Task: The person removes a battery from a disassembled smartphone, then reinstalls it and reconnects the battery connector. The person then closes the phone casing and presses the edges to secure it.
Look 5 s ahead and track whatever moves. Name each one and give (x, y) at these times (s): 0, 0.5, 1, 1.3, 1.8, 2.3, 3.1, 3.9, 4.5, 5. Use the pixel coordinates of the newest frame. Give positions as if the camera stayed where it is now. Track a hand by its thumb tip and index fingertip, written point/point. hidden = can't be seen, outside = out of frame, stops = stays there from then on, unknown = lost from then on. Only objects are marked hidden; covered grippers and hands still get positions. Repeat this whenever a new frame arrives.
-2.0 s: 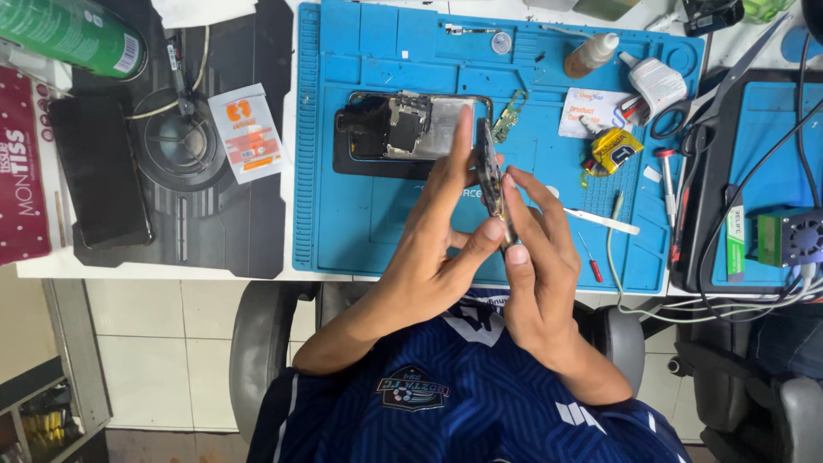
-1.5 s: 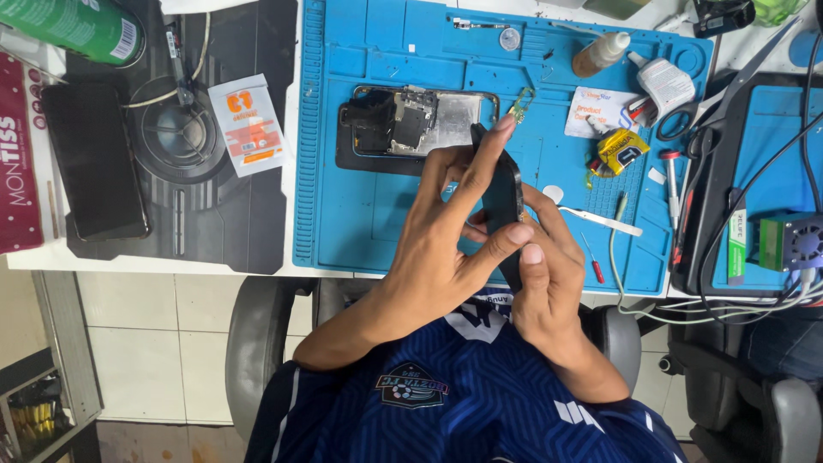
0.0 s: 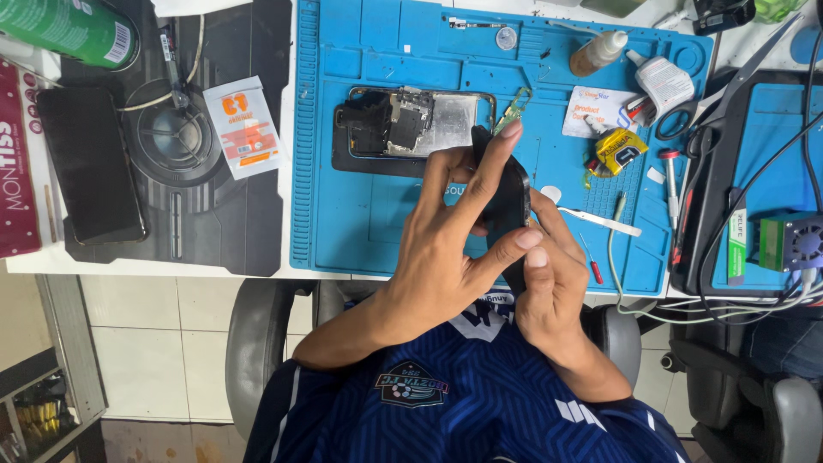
left hand: (545, 239)/(506, 137) (544, 239)/(503, 139) (544, 241)/(503, 139) (536, 254)/(506, 141) (442, 193)/(407, 113) (435, 186)/(425, 117) (443, 196)/(437, 127) (443, 198)/(436, 130) (447, 197)/(437, 131) (459, 203)/(449, 140)
right hand: (540, 249)/(503, 215) (539, 249)/(503, 217) (537, 249)/(498, 228) (559, 237)/(512, 221) (572, 214)/(491, 213) (570, 211)/(486, 216) (561, 209)/(484, 213) (566, 208)/(486, 214) (569, 210)/(488, 210) (573, 204)/(490, 204)

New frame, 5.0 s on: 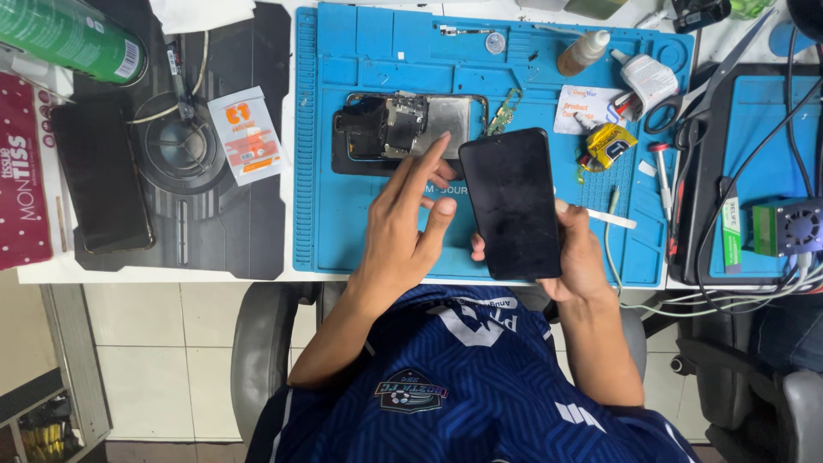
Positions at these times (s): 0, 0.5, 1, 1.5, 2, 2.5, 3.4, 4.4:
black smartphone with exposed battery: (511, 205) (502, 201) (494, 221) (450, 231) (444, 242) (434, 249) (437, 246) (448, 253)
pale green charging cable: (613, 201) (613, 201) (613, 201) (613, 201) (613, 201) (622, 230) (544, 253) (525, 265)
left hand: (457, 196)/(445, 136) (456, 198)/(452, 139) (449, 204)/(434, 201) (431, 250)/(419, 208) (406, 264)/(407, 201) (386, 278)/(389, 209) (468, 290)/(495, 221) (473, 298)/(481, 246)
right hand: (568, 194)/(488, 200) (541, 197)/(495, 182) (519, 216)/(492, 239) (471, 255)/(448, 223) (591, 238)/(608, 238) (633, 261)/(639, 241) (556, 264)/(556, 253) (539, 281)/(538, 260)

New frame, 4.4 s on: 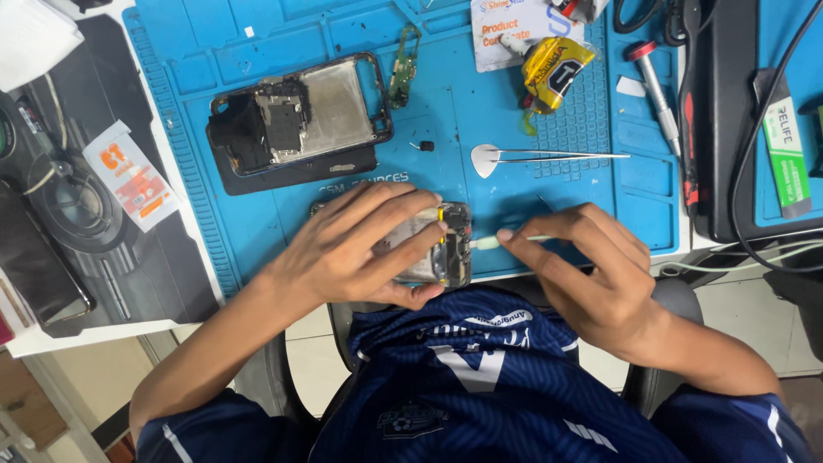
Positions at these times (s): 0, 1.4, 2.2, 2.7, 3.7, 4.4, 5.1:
black smartphone with exposed battery: (396, 243) (393, 235) (394, 232) (395, 233) (392, 226) (404, 225) (405, 212)
pale green charging cable: (490, 242) (484, 233) (487, 231) (484, 232) (481, 230) (502, 232) (507, 215)
left hand: (443, 290)/(435, 226) (449, 283)/(459, 228) (451, 278)/(462, 226) (452, 280)/(461, 227) (448, 269)/(455, 218) (373, 264)/(340, 183) (378, 251)/(342, 170)
right hand: (527, 254)/(509, 231) (511, 251)/(506, 235) (506, 252)/(504, 226) (523, 250)/(499, 225) (501, 243)/(491, 223) (534, 229)/(518, 212) (537, 216)/(521, 198)

